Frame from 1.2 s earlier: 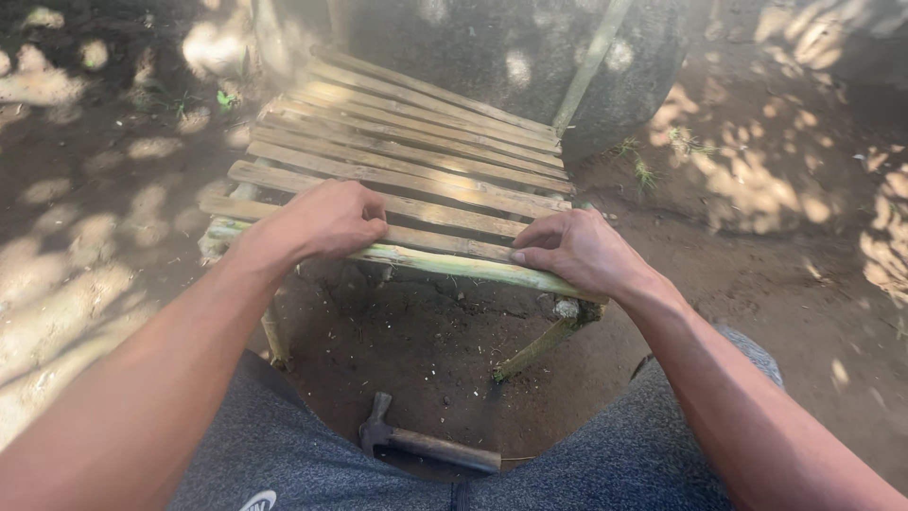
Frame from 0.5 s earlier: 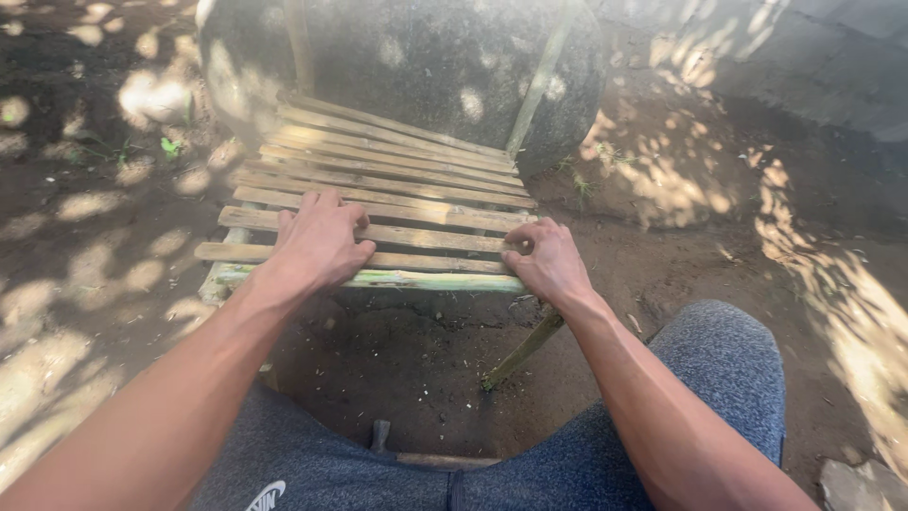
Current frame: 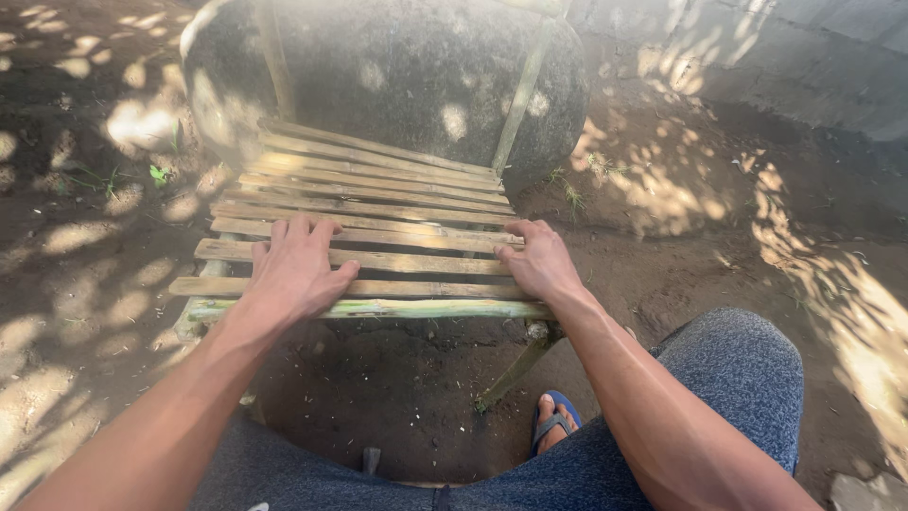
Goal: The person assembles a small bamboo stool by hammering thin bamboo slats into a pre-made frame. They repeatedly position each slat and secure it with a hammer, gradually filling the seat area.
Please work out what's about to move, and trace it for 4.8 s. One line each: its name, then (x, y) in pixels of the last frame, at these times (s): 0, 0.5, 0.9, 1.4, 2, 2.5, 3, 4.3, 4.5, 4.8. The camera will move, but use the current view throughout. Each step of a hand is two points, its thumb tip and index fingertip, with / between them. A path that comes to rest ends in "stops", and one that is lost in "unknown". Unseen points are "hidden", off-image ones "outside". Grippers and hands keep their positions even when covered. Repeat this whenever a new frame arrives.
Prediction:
left hand: (352, 268)/(332, 232) (349, 244)/(320, 201) (275, 232)/(218, 202) (278, 235)/(219, 198) (345, 245)/(320, 208) (345, 247)/(340, 224) (406, 234)/(398, 211) (371, 213)/(357, 193) (379, 216)/(360, 183) (380, 228)/(351, 197)
right hand: (500, 250)/(510, 232) (506, 238)/(517, 220) (504, 235)/(506, 253) (504, 234)/(531, 221) (432, 240)/(452, 215) (461, 251)/(464, 238) (499, 226)/(515, 215) (477, 214)/(497, 189) (447, 221)/(467, 195) (452, 223)/(470, 201)

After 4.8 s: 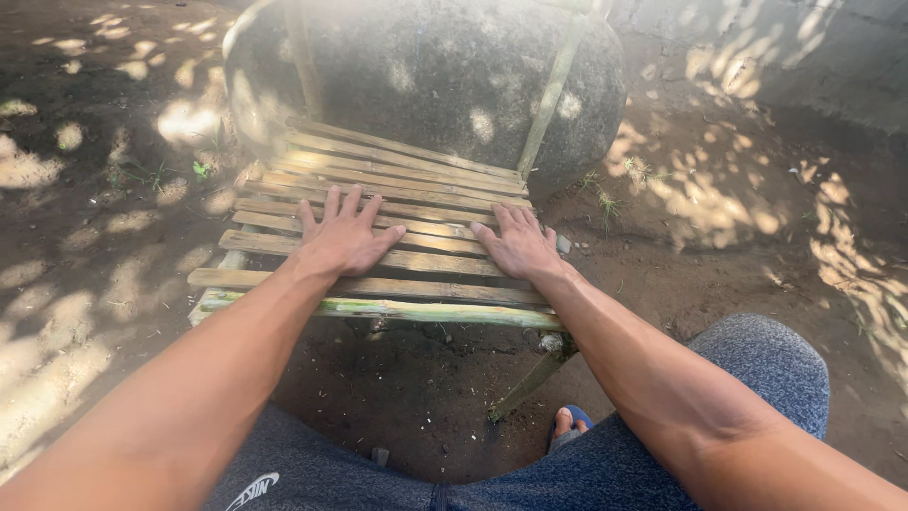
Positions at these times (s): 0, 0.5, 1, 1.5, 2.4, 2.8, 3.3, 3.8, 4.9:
right hand: (474, 226)/(496, 203) (461, 245)/(480, 223) (460, 243)/(477, 221) (493, 238)/(515, 226) (454, 248)/(456, 232) (479, 241)/(501, 216) (504, 241)/(533, 239) (504, 241)/(534, 239) (459, 244)/(477, 210)

